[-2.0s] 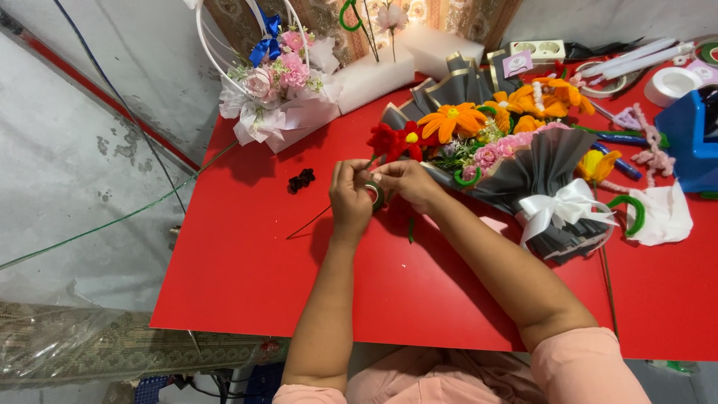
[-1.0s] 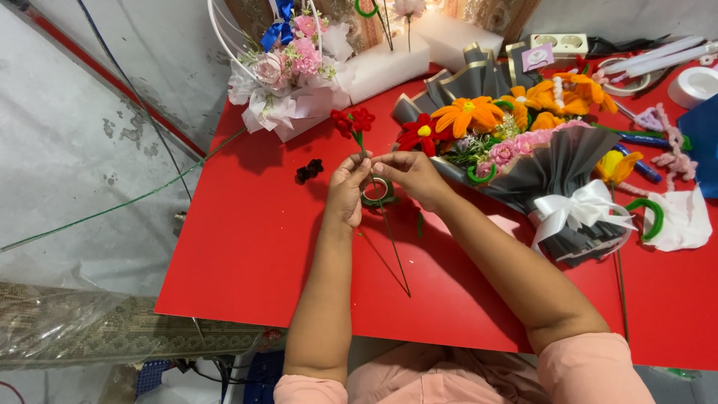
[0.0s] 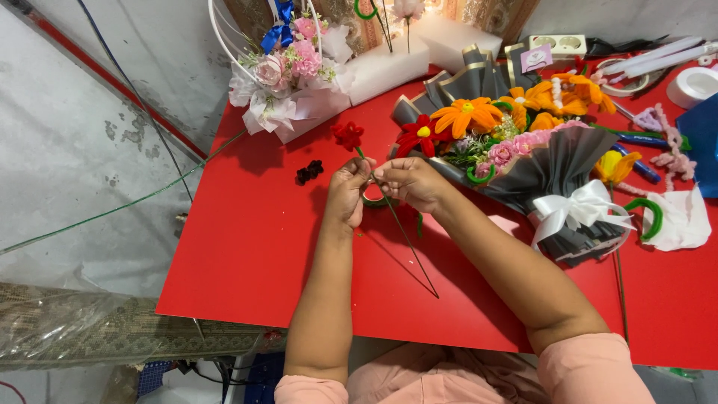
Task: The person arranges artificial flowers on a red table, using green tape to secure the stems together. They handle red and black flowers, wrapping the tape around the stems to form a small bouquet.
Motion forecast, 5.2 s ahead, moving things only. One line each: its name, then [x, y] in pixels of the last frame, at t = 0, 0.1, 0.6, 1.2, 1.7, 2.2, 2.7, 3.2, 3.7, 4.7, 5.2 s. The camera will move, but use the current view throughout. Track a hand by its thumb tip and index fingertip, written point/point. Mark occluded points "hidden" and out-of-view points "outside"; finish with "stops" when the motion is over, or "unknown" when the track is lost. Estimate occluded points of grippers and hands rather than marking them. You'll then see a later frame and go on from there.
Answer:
red flower sprig on a long wire stem: [384, 196] [386, 197] [391, 196] [384, 199] [391, 198] [387, 205] [392, 200] [362, 196] [348, 209] stops
green pipe cleaner: [642, 140] [642, 140] [642, 140] [642, 140] [642, 140] [642, 140] [642, 140] [642, 140] [642, 140] [673, 89] [508, 118]
left hand: [368, 160]/[371, 163] [369, 160]/[373, 163] [362, 155]/[374, 153] [364, 161]/[368, 158] [366, 160]/[367, 157] [366, 163]/[374, 159] [365, 159]/[371, 150] [346, 155]/[350, 150] [347, 173]/[345, 171] [353, 171]/[346, 172] [353, 166]/[349, 160]
right hand: [378, 176]/[377, 175] [381, 177]/[379, 176] [379, 175]/[377, 173] [375, 183]/[376, 183] [376, 179]/[374, 180] [372, 182]/[375, 187] [374, 173]/[370, 179] [402, 143]/[393, 137] [634, 95]/[627, 85] [677, 71]/[677, 77] [501, 120]/[486, 111]

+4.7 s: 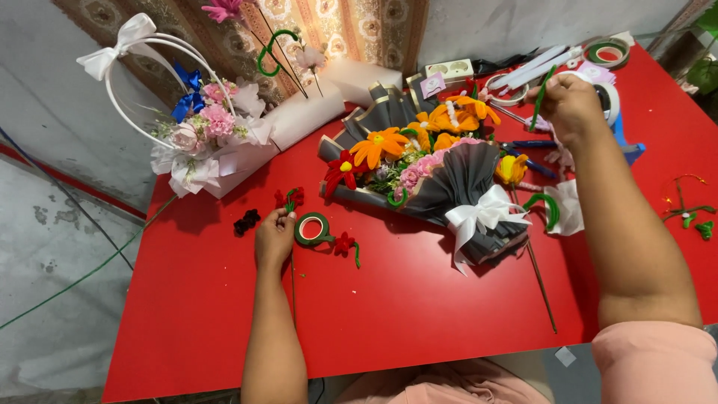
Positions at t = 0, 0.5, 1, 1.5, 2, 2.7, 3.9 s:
red flower sprig on a long wire stem: [293, 250] [287, 249] [236, 264] [219, 266] [216, 260] stops
green pipe cleaner: [541, 98] [384, 156] [340, 207] [337, 206] [328, 205] [306, 217] [309, 216]
small black flower: [251, 217] [251, 217] [251, 217] [251, 217] [267, 212] [305, 221] [309, 212]
left hand: [292, 213]/[288, 214] [292, 208]/[288, 203] [226, 221]/[222, 219] [234, 226]/[224, 211] [267, 214]/[263, 204] [308, 222]/[302, 208] [312, 217]/[308, 207]
right hand: [548, 79]/[548, 84] [395, 152]/[382, 145] [340, 205]/[334, 199] [342, 207]/[336, 198] [334, 205]/[326, 199] [315, 216]/[312, 211] [319, 211]/[318, 209]

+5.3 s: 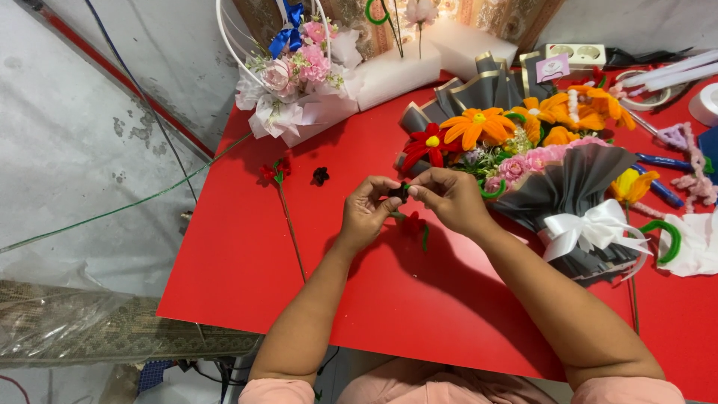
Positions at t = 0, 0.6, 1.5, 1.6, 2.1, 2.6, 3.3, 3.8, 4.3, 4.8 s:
right hand: [412, 190]/[411, 187] [406, 195]/[407, 189] [406, 192]/[402, 189] [405, 192]/[401, 189] [402, 198]/[403, 189] [405, 192]/[404, 189] [405, 189]/[402, 185] [407, 195]/[397, 192] [404, 205]/[402, 202] [403, 203]/[401, 196]

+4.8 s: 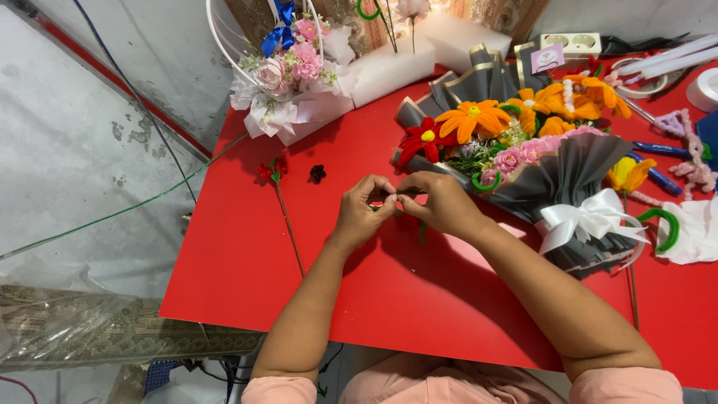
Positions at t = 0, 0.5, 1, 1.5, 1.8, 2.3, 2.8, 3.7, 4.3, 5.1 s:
green pipe cleaner: hidden hidden hidden hidden [431, 211] [431, 213] [430, 215] [393, 202] [394, 208] [390, 190]
small black flower: [392, 201] [388, 204] [384, 207] [386, 201] [397, 210] [385, 196] [393, 198] [396, 184] [398, 182] [416, 176]
left hand: [395, 198]/[393, 193] [398, 201]/[397, 197] [390, 200]/[392, 193] [393, 207]/[383, 185] [400, 209]/[397, 205] [389, 199]/[379, 176] [398, 203]/[389, 188] [389, 185]/[390, 176] [391, 184]/[396, 173] [401, 191]/[402, 175]
right hand: [399, 199]/[397, 192] [403, 197]/[403, 193] [395, 202]/[395, 202] [398, 206]/[401, 200] [410, 206]/[415, 210] [397, 200]/[401, 202] [405, 194]/[403, 201] [395, 192]/[395, 179] [399, 192]/[408, 190] [400, 184]/[407, 174]

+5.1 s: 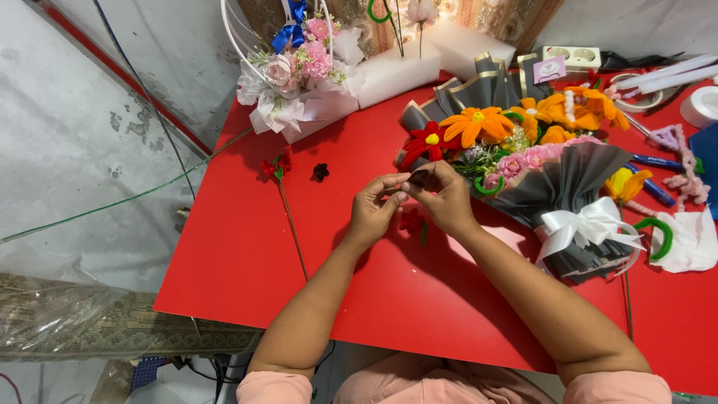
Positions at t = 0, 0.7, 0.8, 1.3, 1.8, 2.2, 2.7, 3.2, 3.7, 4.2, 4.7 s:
green pipe cleaner: [395, 191] [409, 190] [411, 184] [388, 188] [410, 180] [408, 184] [406, 187] hidden hidden hidden hidden
small black flower: [422, 178] [434, 176] [448, 169] [441, 178] [434, 187] [428, 195] hidden hidden hidden hidden hidden
small black flower: [321, 172] [321, 172] [321, 172] [321, 172] [319, 173] [351, 170] [387, 175] [392, 181] [400, 189] [396, 197] [394, 207]
left hand: [406, 193]/[407, 176] [407, 196]/[410, 181] [404, 196]/[408, 185] [392, 193]/[391, 183] [332, 179]/[334, 171] [356, 176]/[351, 165] [386, 178]/[387, 178] [395, 184]/[390, 187] [402, 188]/[401, 182] [396, 186]/[399, 187] [398, 196]/[397, 199]
right hand: [405, 185]/[413, 176] [421, 179]/[419, 168] [429, 170]/[427, 161] [393, 199]/[390, 182] [410, 181]/[408, 177] [407, 186]/[405, 178] [405, 187]/[405, 181] [404, 186]/[404, 177] [406, 186]/[407, 179] [404, 189]/[402, 184] [407, 193]/[400, 192]

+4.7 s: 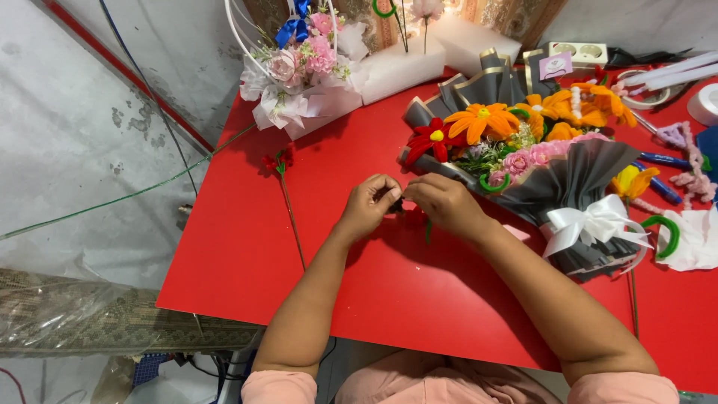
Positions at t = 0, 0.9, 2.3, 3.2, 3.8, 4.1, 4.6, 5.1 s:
green pipe cleaner: hidden hidden hidden hidden hidden [426, 194] [408, 202] [401, 206]
small black flower: hidden hidden hidden hidden hidden [427, 219] [402, 227] [392, 228]
small black flower: [396, 204] [399, 201] [408, 190] [398, 194] [412, 174] [426, 160] [420, 166] [422, 184]
left hand: [400, 193]/[399, 196] [398, 188]/[399, 194] [404, 190]/[407, 185] [395, 185]/[385, 171] [391, 178]/[393, 166] [418, 204]/[420, 190] [409, 200]/[409, 192] [403, 200]/[402, 196]
right hand: [409, 190]/[403, 190] [407, 193]/[409, 187] [411, 186]/[411, 184] [408, 186]/[407, 185] [415, 176]/[414, 174] [422, 173]/[427, 169] [408, 181]/[415, 173] [401, 193]/[408, 194]

